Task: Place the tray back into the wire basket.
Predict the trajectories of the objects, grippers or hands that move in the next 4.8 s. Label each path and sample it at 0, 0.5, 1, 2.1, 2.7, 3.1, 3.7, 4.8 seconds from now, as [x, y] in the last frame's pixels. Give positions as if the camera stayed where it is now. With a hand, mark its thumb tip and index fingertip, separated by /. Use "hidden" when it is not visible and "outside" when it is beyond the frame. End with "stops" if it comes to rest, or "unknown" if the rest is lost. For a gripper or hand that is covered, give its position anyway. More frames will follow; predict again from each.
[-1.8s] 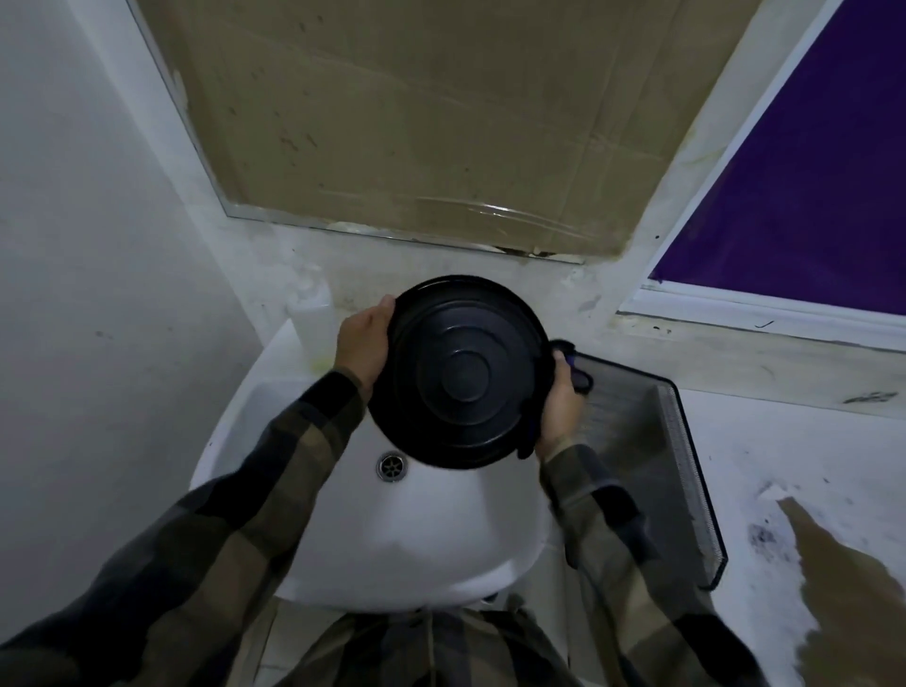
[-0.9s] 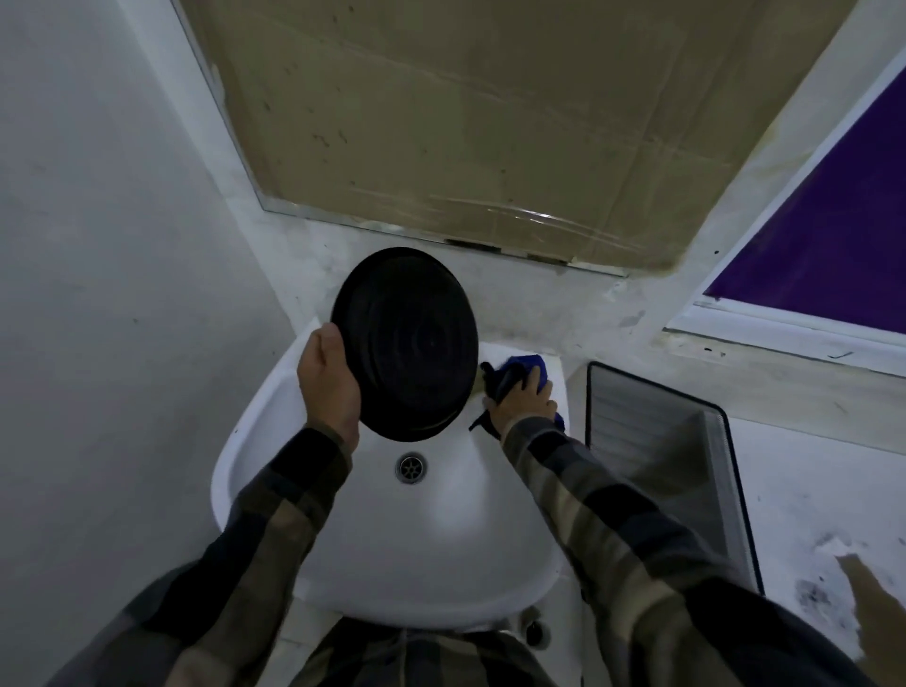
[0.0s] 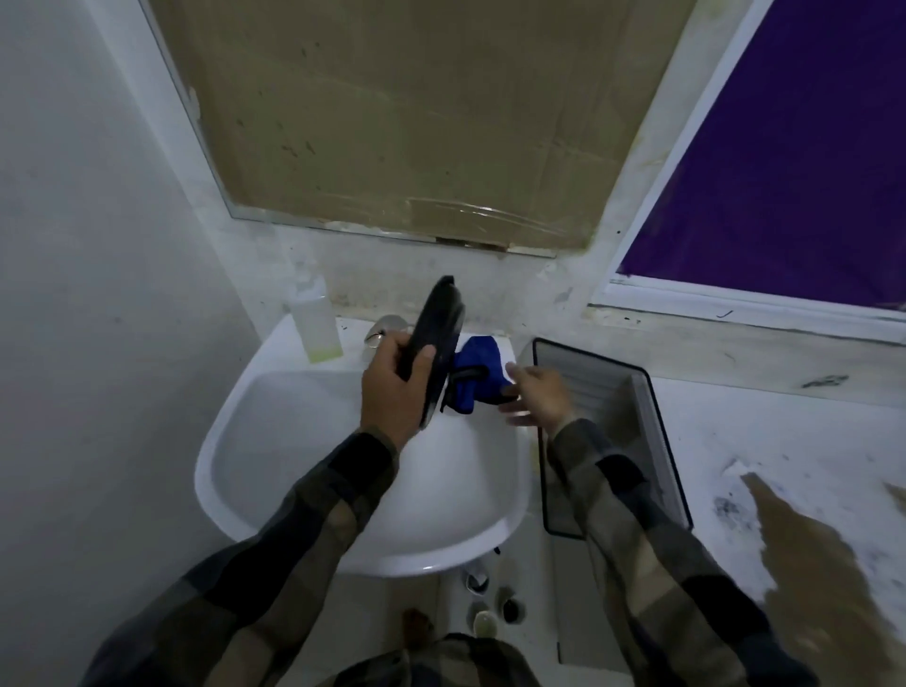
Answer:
round black plastic tray: [433, 347] [526, 390] [611, 407] [610, 411] [597, 432] stops
left hand: [426, 347]/[423, 351] [557, 430]/[545, 420] [648, 478]/[608, 440] [608, 443]/[595, 398] [571, 497]/[578, 470] [635, 507]/[620, 477] [788, 570]/[749, 528] [536, 386]/[526, 351]
right hand: [506, 363]/[510, 376] [577, 380]/[588, 389] [685, 441]/[698, 439] [664, 477]/[650, 465] [627, 529]/[625, 521] [708, 530]/[686, 509] [855, 585]/[833, 555] [667, 471]/[670, 433]

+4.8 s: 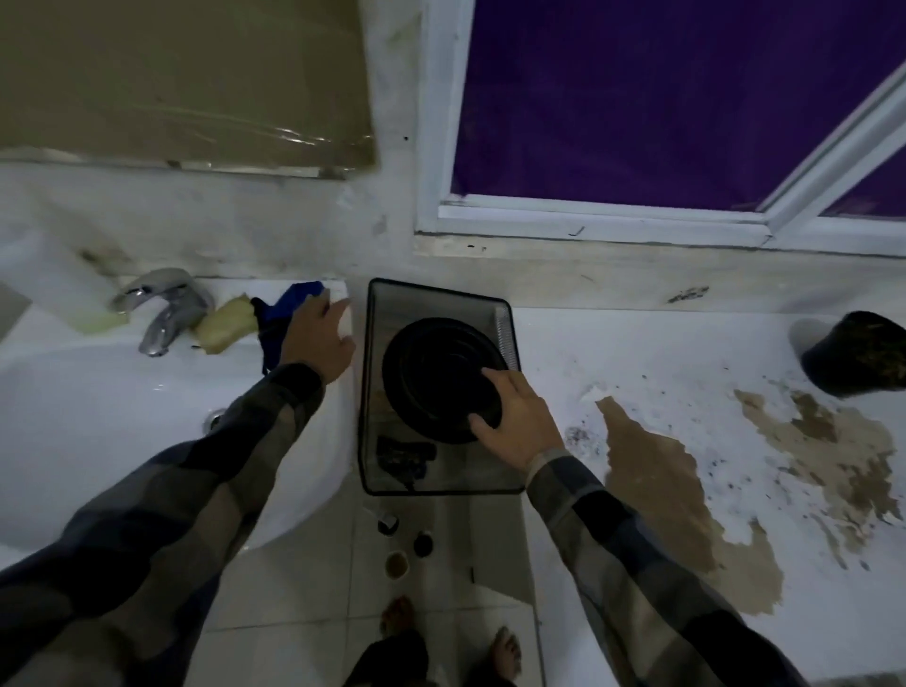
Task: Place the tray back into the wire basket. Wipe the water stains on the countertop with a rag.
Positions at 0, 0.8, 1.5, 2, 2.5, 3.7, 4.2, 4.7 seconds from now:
blue and black rag: [287, 314] [318, 313] [575, 408] [674, 420] [646, 378] [585, 442] [596, 522] [579, 516]
left hand: [348, 335]/[338, 296] [301, 332]/[315, 312] [587, 444]/[588, 414] [676, 413]/[678, 389] [631, 380]/[624, 363] [561, 484]/[564, 447] [551, 574]/[517, 543] [572, 610]/[518, 578]
right hand: [470, 417]/[484, 373] [461, 405]/[453, 377] [598, 420]/[582, 410] [723, 395]/[698, 387] [687, 389]/[687, 373] [585, 485]/[566, 453] [597, 590]/[573, 541] [571, 590]/[545, 558]

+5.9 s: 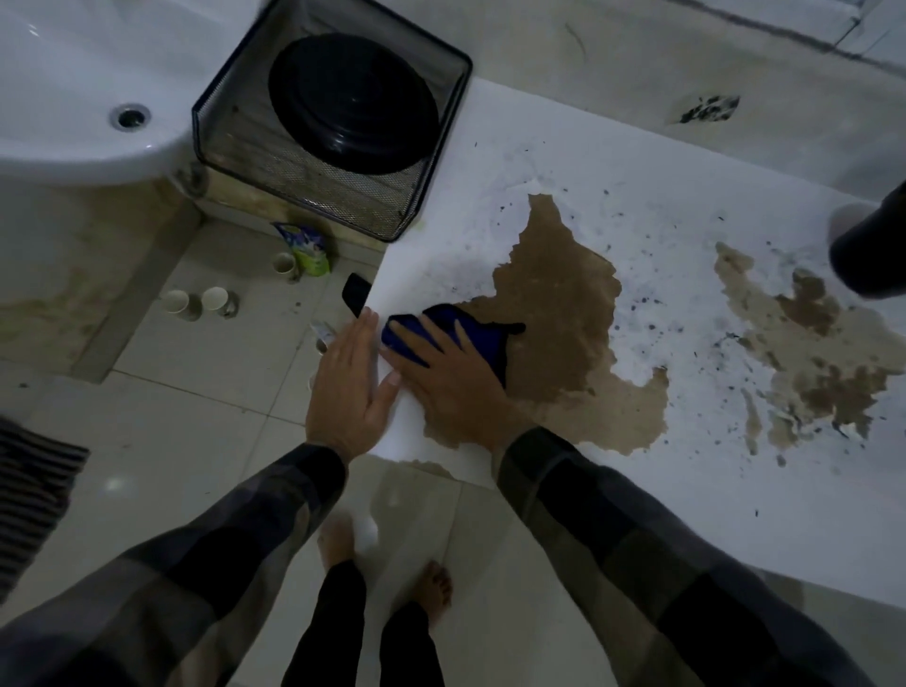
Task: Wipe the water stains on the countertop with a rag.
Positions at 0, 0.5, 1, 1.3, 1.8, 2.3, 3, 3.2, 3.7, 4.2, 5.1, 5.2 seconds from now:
blue and black rag: [450, 341] [514, 278] [455, 376] [411, 307] [522, 329] [386, 325] [457, 339] [438, 315] [527, 289] [424, 300] [447, 231] [465, 199]
left hand: [402, 359]/[374, 315] [402, 365]/[371, 322] [375, 394]/[355, 341] [370, 400]/[355, 346] [372, 399]/[356, 343] [372, 397]/[349, 340] [411, 324]/[398, 278] [399, 324]/[376, 280] [395, 379]/[369, 327] [398, 381]/[377, 325] [422, 318]/[413, 269] [424, 322]/[417, 272]
right hand: [407, 382]/[392, 347] [490, 284]/[488, 266] [429, 401]/[425, 363] [385, 331]/[376, 301] [495, 351]/[510, 309] [378, 350]/[371, 317] [440, 358]/[444, 332] [420, 329]/[421, 304] [519, 289]/[528, 265] [416, 317]/[411, 297] [435, 252]/[433, 238] [455, 220]/[454, 206]

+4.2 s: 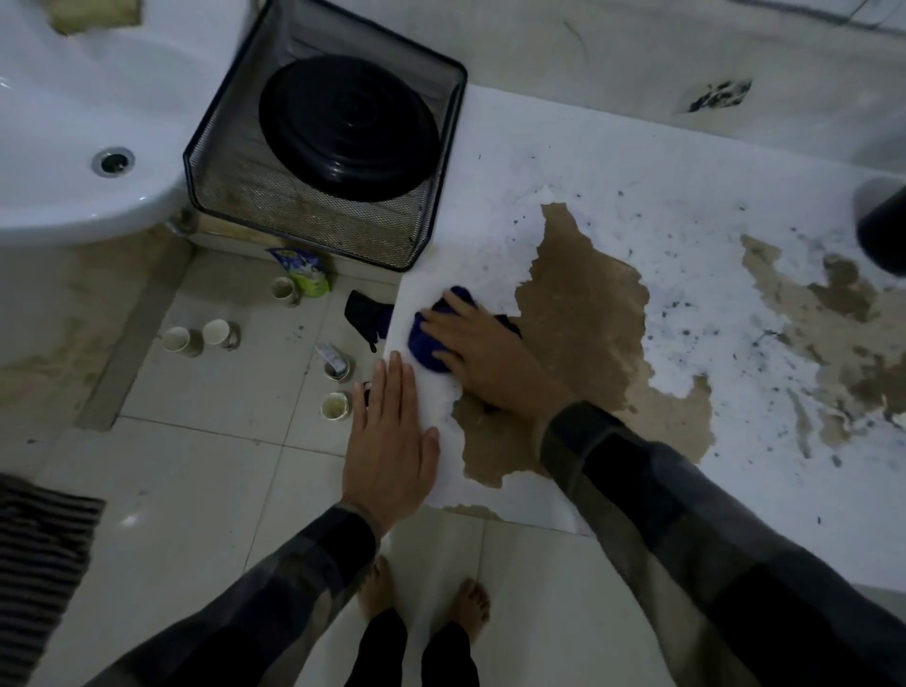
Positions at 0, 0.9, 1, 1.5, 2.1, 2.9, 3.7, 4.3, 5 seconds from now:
blue and black rag: [447, 330] [462, 254] [476, 216] [625, 215] [479, 216] [574, 160] [609, 189] [563, 149] [629, 219]
left hand: [431, 421]/[402, 363] [447, 349]/[431, 297] [449, 353]/[435, 299] [475, 297]/[462, 254] [472, 293]/[455, 250] [474, 291]/[457, 251] [475, 287]/[456, 250] [477, 287]/[457, 248] [468, 289]/[454, 259]
right hand: [441, 350]/[432, 327] [453, 277]/[447, 261] [468, 240]/[464, 225] [617, 221]/[621, 208] [479, 233]/[473, 228] [568, 160]/[568, 160] [602, 191]/[602, 177] [562, 144]/[562, 135] [633, 226]/[634, 209]

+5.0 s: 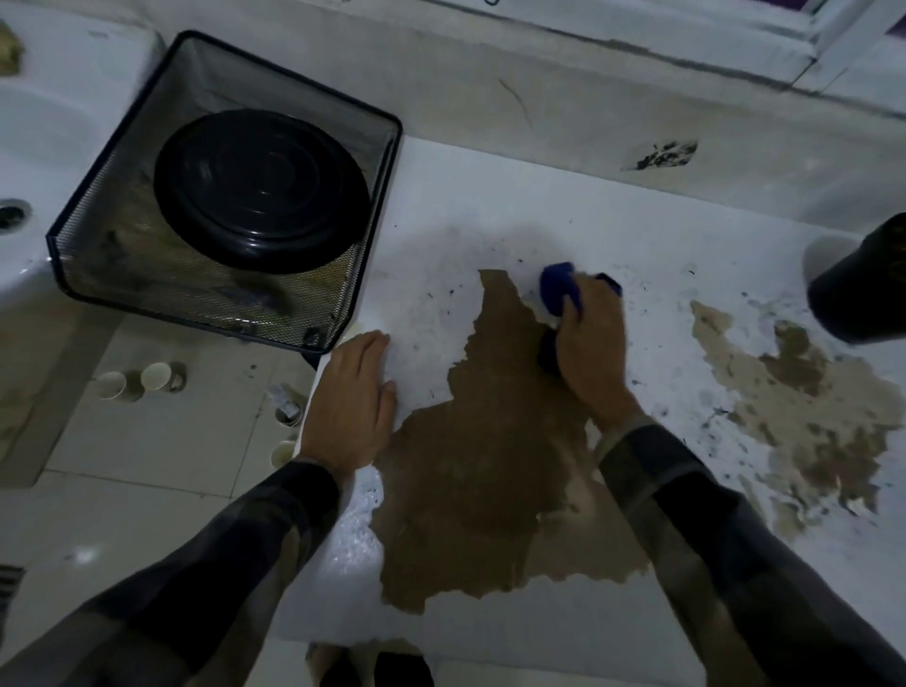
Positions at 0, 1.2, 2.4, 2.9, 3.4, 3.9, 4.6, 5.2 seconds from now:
blue and black rag: [571, 293] [359, 339] [400, 469] [415, 458] [490, 491] [502, 443] [452, 333] [379, 327]
left hand: [391, 378]/[380, 338] [319, 485]/[301, 425] [357, 540]/[347, 464] [311, 528]/[310, 454] [369, 486]/[360, 421] [413, 415]/[392, 363] [397, 385]/[381, 330] [362, 396]/[347, 345]
right hand: [574, 302]/[575, 281] [364, 350]/[362, 319] [392, 497]/[399, 476] [382, 471]/[405, 456] [477, 498]/[486, 478] [498, 457]/[498, 436] [437, 358]/[438, 342] [376, 332]/[379, 320]

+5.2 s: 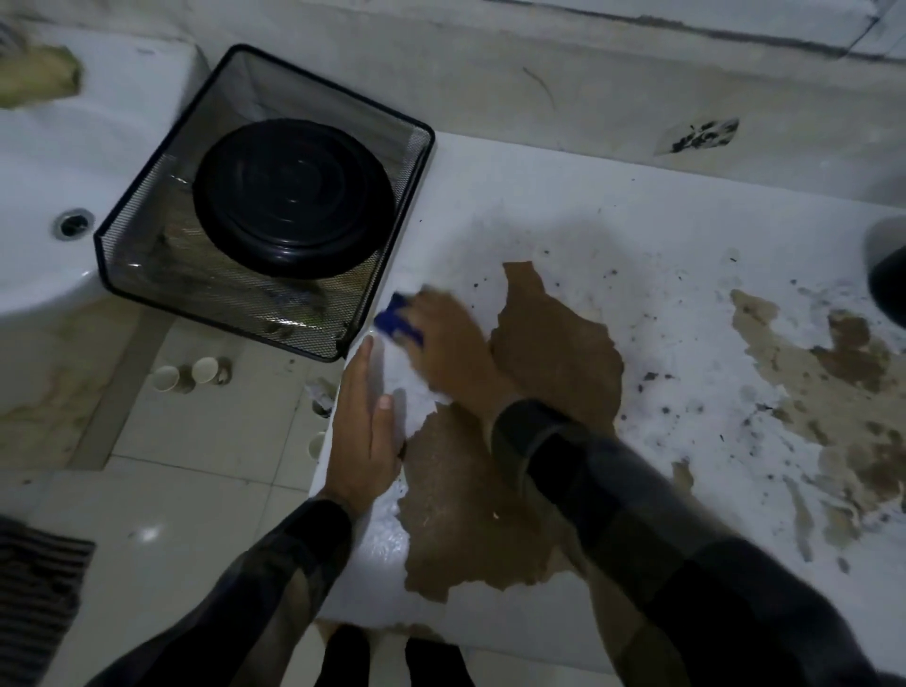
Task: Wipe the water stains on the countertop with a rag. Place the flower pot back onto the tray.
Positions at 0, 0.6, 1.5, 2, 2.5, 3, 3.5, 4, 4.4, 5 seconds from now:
blue and black rag: [403, 322] [349, 394] [409, 409] [258, 405] [234, 338] [112, 205] outside [88, 39] [106, 55] [74, 41]
left hand: [386, 388]/[372, 339] [338, 440]/[336, 387] [225, 417]/[270, 388] [247, 385]/[261, 357] [246, 306]/[274, 295] [92, 160]/[167, 185] outside [67, 55]/[87, 52] [82, 84]/[97, 70] [101, 126]/[122, 113]
right hand: [401, 326]/[404, 314] [356, 397]/[361, 380] [401, 408]/[409, 388] [256, 403]/[267, 392] [284, 262]/[334, 222] [152, 222]/[185, 188] outside [128, 43]/[136, 32] [135, 68]/[196, 74] [182, 70]/[223, 64]

